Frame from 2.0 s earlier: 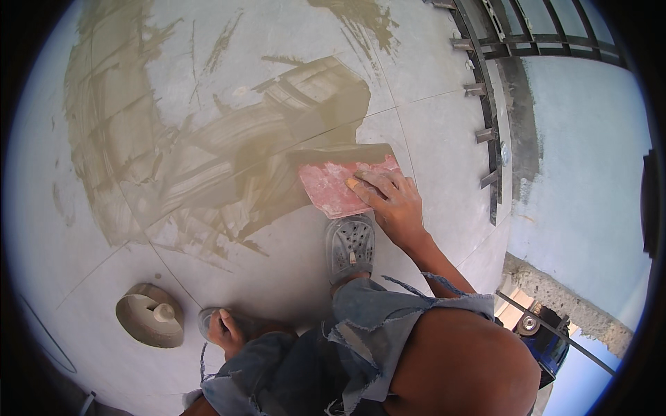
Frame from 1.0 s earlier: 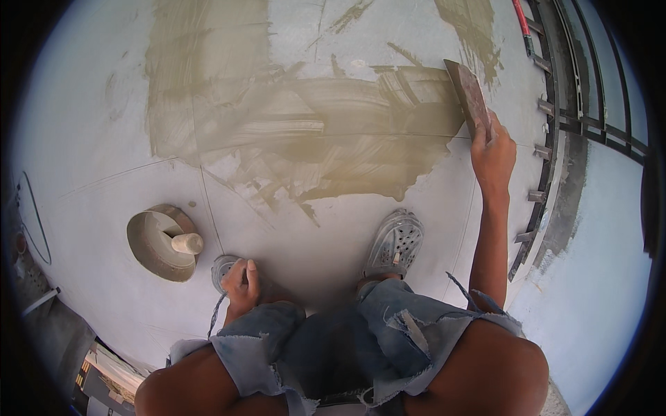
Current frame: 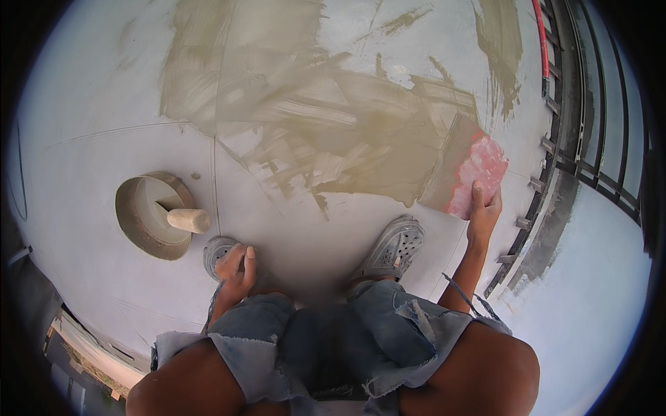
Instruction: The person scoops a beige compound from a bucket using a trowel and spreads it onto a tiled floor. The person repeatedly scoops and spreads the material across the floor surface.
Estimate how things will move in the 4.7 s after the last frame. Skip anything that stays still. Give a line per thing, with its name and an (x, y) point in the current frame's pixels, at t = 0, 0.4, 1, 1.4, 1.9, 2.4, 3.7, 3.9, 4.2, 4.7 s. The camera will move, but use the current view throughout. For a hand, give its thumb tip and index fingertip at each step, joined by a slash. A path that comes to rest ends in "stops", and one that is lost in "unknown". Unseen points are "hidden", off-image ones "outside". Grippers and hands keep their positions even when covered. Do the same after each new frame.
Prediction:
red plastic scraper: (465, 170) (402, 122) (396, 145) (378, 104) (360, 180) (285, 175) (321, 137) (307, 194) (292, 183) (283, 100)
left hand: (248, 248)/(249, 253) (251, 248)/(251, 252) (253, 248)/(254, 252) (253, 247)/(253, 253) (252, 247)/(254, 251) (249, 247)/(250, 252) (249, 246)/(250, 251) (248, 245)/(249, 250) (246, 246)/(247, 250) (252, 233)/(252, 238)
right hand: (478, 181)/(482, 173) (423, 139)/(434, 127) (413, 155)/(426, 141) (397, 116)/(408, 104) (388, 210)/(379, 186) (310, 210)/(280, 195) (370, 171)/(345, 143) (338, 221)/(312, 203) (309, 216)/(286, 199) (344, 116)/(301, 100)

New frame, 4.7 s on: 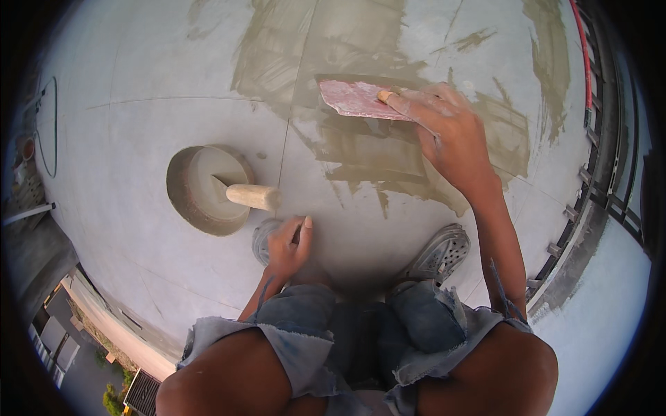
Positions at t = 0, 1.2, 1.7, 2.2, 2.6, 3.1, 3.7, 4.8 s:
red plastic scraper: (366, 97) (356, 162) (405, 90) (366, 114) (359, 128) (356, 161) (423, 130) (408, 127)
right hand: (420, 121)/(385, 99) (371, 196)/(352, 177) (439, 128)/(422, 97) (404, 148)/(382, 118) (398, 164)/(375, 137) (371, 195)/(350, 175) (440, 150)/(442, 144) (426, 146)/(430, 136)

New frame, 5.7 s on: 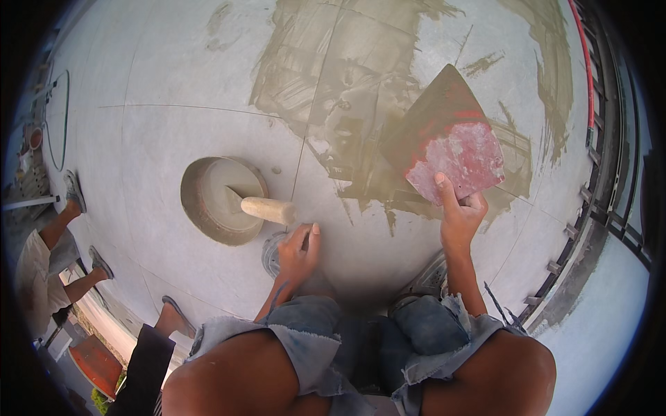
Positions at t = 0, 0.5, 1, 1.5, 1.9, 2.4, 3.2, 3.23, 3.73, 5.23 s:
red plastic scraper: (443, 140) (425, 136) (423, 138) (407, 161) (357, 206) (361, 190) (340, 184) (341, 183) (356, 170) (409, 126)
right hand: (441, 180)/(450, 171) (422, 176)/(427, 162) (422, 176)/(428, 162) (417, 200)/(418, 176) (378, 230)/(356, 206) (375, 222)/(355, 192) (368, 228)/(357, 191) (369, 227)/(357, 190) (371, 204)/(364, 173) (437, 121)/(415, 119)

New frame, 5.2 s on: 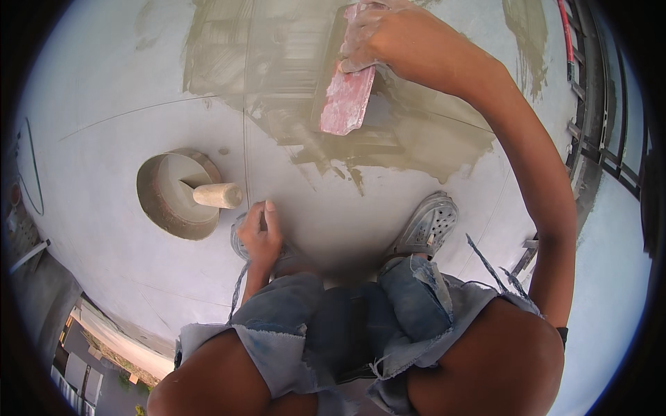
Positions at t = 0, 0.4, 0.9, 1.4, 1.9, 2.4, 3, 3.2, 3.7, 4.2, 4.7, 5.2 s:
red plastic scraper: (349, 71) (443, 86) (433, 141) (450, 143) (431, 145) (407, 149) (427, 147) (446, 147) (500, 99) (262, 89) (410, 93) (369, 151)
left hand: (269, 205)/(268, 206) (269, 206)/(269, 207) (267, 205)/(267, 207) (262, 204)/(263, 209) (259, 202)/(260, 209) (258, 202)/(260, 208) (256, 201)/(259, 206) (254, 201)/(258, 206) (259, 201)/(259, 206) (261, 201)/(263, 208) (269, 201)/(269, 204) (260, 201)/(262, 207)
right hand: (381, 59)/(355, 62) (490, 102)/(472, 85) (446, 162)/(448, 147) (464, 161)/(465, 147) (446, 164)/(448, 152) (426, 170)/(428, 160) (441, 169)/(440, 158) (460, 164)/(460, 154) (517, 131)/(517, 115) (305, 56)/(291, 64) (432, 92)/(429, 97) (390, 174)/(374, 146)

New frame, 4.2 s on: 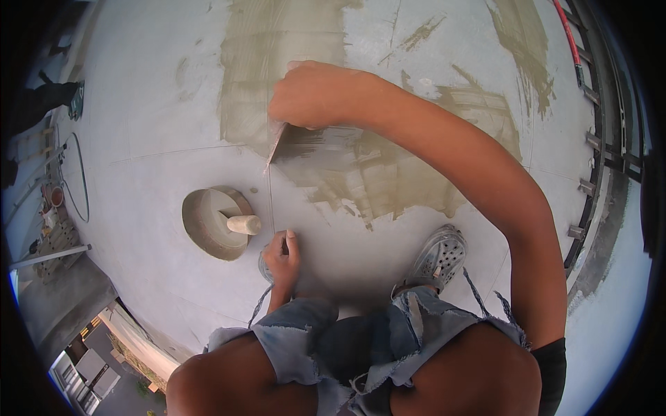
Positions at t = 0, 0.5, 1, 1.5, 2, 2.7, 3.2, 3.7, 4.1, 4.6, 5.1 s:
red plastic scraper: (279, 140) (409, 134) (369, 190) (433, 209) (443, 207) (463, 198) (451, 188) (459, 189) (452, 194) (460, 200) (475, 185)
left hand: (289, 232)/(291, 238) (295, 232)/(296, 235) (288, 232)/(290, 237) (287, 231)/(289, 236) (289, 230)/(290, 234) (290, 230)/(291, 235) (304, 223)/(303, 223) (301, 220)/(301, 222) (295, 222)/(296, 226) (289, 227)/(292, 231) (292, 226)/(294, 230)
right hand: (311, 111)/(301, 118) (429, 130)/(428, 135) (389, 209)/(374, 186) (444, 234)/(439, 199) (456, 232)/(446, 203) (471, 225)/(466, 194) (483, 213)/(474, 180) (466, 194)/(452, 163) (469, 216)/(464, 183) (467, 222)/(461, 197) (487, 211)/(477, 184)

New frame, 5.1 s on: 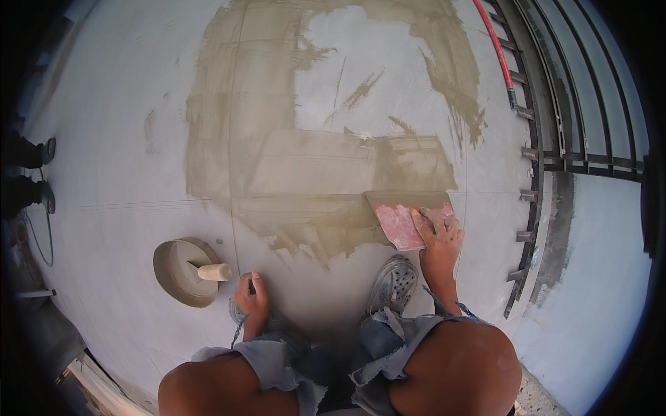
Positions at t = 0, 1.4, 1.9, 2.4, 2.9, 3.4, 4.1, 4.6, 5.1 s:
red plastic scraper: (412, 217) (428, 198) (351, 173) (308, 171) (313, 173) (348, 200) (341, 190) (324, 164) (310, 165)
right hand: (426, 237)/(413, 217) (440, 207)/(447, 195) (363, 180)/(373, 164) (324, 167)/(329, 145) (325, 170)/(331, 146) (362, 208)/(371, 191) (351, 198)/(360, 183) (333, 189)/(344, 170) (323, 196)/(328, 190)

